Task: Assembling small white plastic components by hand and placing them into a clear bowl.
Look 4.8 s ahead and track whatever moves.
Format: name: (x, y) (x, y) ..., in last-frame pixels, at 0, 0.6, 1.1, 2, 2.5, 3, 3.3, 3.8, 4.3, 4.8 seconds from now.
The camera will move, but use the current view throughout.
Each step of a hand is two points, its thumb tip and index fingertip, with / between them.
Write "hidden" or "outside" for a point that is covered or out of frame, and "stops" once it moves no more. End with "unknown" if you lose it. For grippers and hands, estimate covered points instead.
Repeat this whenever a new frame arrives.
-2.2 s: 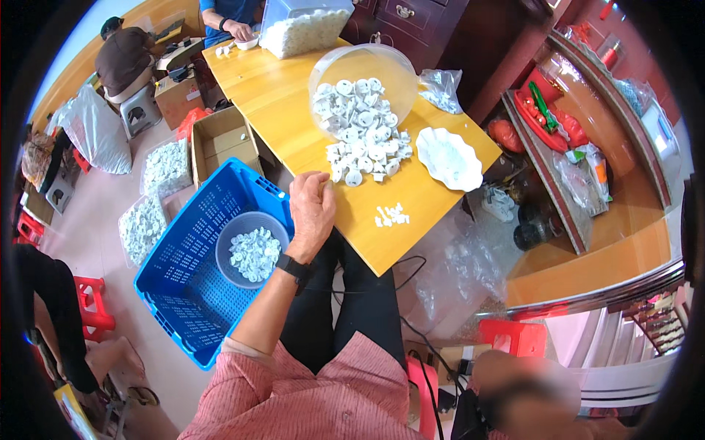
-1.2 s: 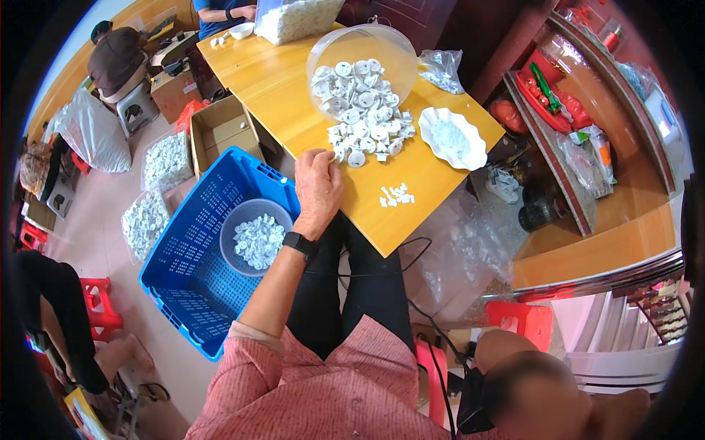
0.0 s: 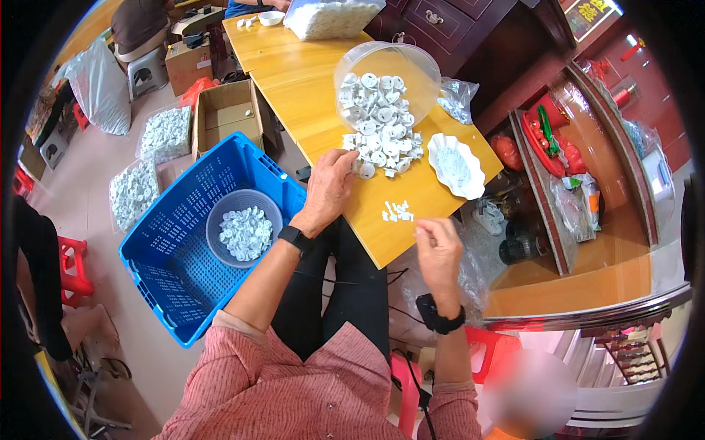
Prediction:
round white plastic component: (356, 165) (347, 179) (351, 231) (356, 245) (365, 255) (383, 270) (384, 274) (383, 277) (387, 282) (382, 277)
left hand: (350, 175)/(357, 153) (345, 181)/(345, 170) (345, 229)/(353, 221) (351, 243)/(358, 233) (359, 252)/(367, 242) (373, 266)/(386, 256) (375, 270)/(387, 258) (375, 274)/(387, 258) (381, 283)/(392, 262) (377, 281)/(388, 261)
right hand: (423, 229)/(420, 223) (397, 233)/(394, 222) (412, 232)/(415, 226) (413, 253)/(412, 234) (412, 250)/(412, 245) (401, 264)/(399, 264) (400, 267)/(403, 266) (400, 276)/(398, 269) (411, 275)/(412, 273) (402, 280)/(404, 277)

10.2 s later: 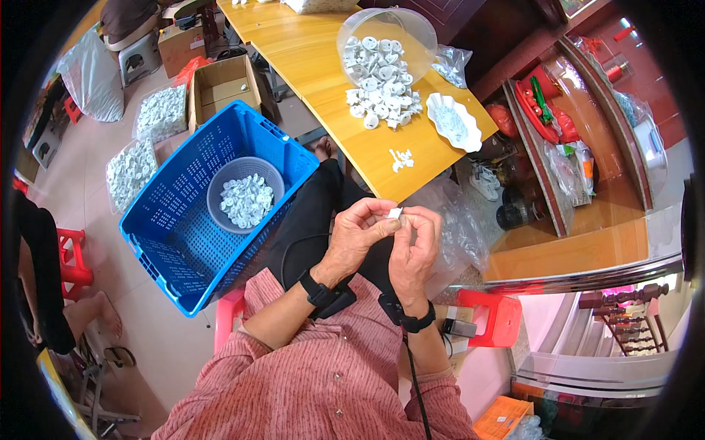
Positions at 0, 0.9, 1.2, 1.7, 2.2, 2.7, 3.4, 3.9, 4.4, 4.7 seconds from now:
round white plastic component: (394, 213) (396, 210) (393, 208) (278, 170) hidden hidden hidden hidden hidden hidden
round white plastic component: (371, 121) (371, 121) (371, 121) (371, 121) (371, 121) (371, 121) (372, 125) (362, 176) (373, 185) (372, 185)
small white plastic pin: hidden hidden hidden hidden hidden hidden hidden (402, 177) (402, 180) (390, 185)
left hand: (394, 223)/(394, 205) (389, 217)/(393, 201) (387, 214)/(391, 199) (271, 170)/(272, 168) (278, 170)/(280, 168) (346, 148)/(342, 141) (368, 134)/(362, 131) (356, 180)/(352, 182) (363, 189)/(367, 174) (362, 189)/(369, 177)
right hand: (404, 221)/(408, 220) (406, 217)/(405, 216) (407, 216)/(406, 213) (410, 209)/(409, 207) (409, 172)/(410, 168) (371, 171)/(381, 162) (372, 182)/(376, 179) (405, 178)/(403, 172) (405, 181)/(404, 178) (397, 184)/(396, 182)

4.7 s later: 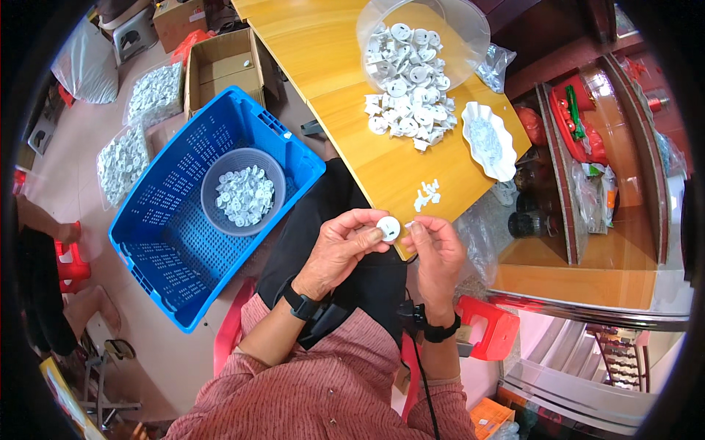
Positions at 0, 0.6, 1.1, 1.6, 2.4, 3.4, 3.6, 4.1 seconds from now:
round white plastic component: (388, 229) (388, 227) (387, 227) (385, 231) (381, 229) (378, 229) (369, 216) hidden
left hand: (375, 231)/(384, 213) (376, 231)/(383, 213) (379, 237)/(383, 214) (384, 244)/(387, 223) (383, 242)/(386, 223) (378, 239)/(383, 221) (365, 219)/(369, 203) (246, 176)/(257, 175)
right hand: (417, 226)/(416, 221) (405, 233)/(410, 228) (398, 234)/(405, 231) (396, 236)/(402, 232) (393, 236)/(400, 233) (390, 234)/(393, 231) (401, 231)/(402, 228) (428, 227)/(429, 226)

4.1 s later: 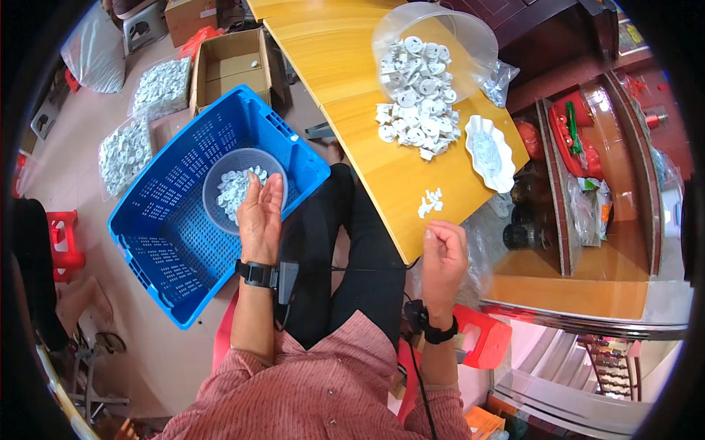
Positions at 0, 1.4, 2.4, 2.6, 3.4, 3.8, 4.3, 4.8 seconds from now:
round white plastic component: (387, 133) (388, 132) (388, 229) (391, 235) (401, 247) stops
small white plastic pin: hidden (419, 230) (407, 244) (405, 248) (406, 249) (404, 249) hidden hidden
left hand: (254, 176)/(265, 175) (388, 148)/(393, 139) (375, 225)/(389, 209) (375, 230)/(391, 218) (384, 244)/(395, 231) stops
right hand: (431, 234)/(431, 232) (407, 247)/(423, 233) (407, 252)/(415, 251) stops

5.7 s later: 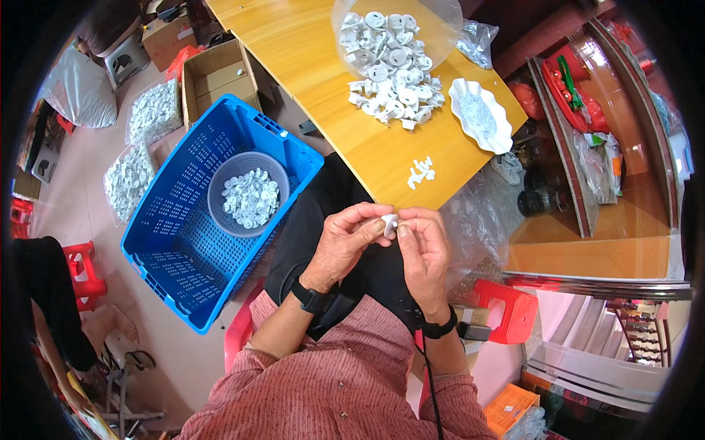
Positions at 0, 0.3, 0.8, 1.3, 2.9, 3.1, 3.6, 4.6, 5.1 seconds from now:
round white plastic component: (390, 223) (390, 224) (342, 188) hidden hidden hidden hidden hidden hidden
round white plastic component: (383, 117) (383, 117) (383, 117) (383, 117) (395, 135) (388, 147) (379, 194) (380, 216) hidden
left hand: (381, 223)/(390, 207) (381, 223)/(390, 209) (330, 188)/(337, 176) (254, 163)/(269, 160) (388, 141)/(384, 131) (384, 147)/(379, 143) (368, 188)/(371, 191) (373, 212)/(377, 207) unknown
right hand: (402, 228)/(405, 227) (399, 228)/(403, 227) (403, 225)/(407, 224) (413, 216)/(416, 212) (421, 203)/(427, 199) (429, 204)/(433, 197) (429, 202)/(434, 197) (416, 203)/(422, 197) (430, 199)/(434, 196)

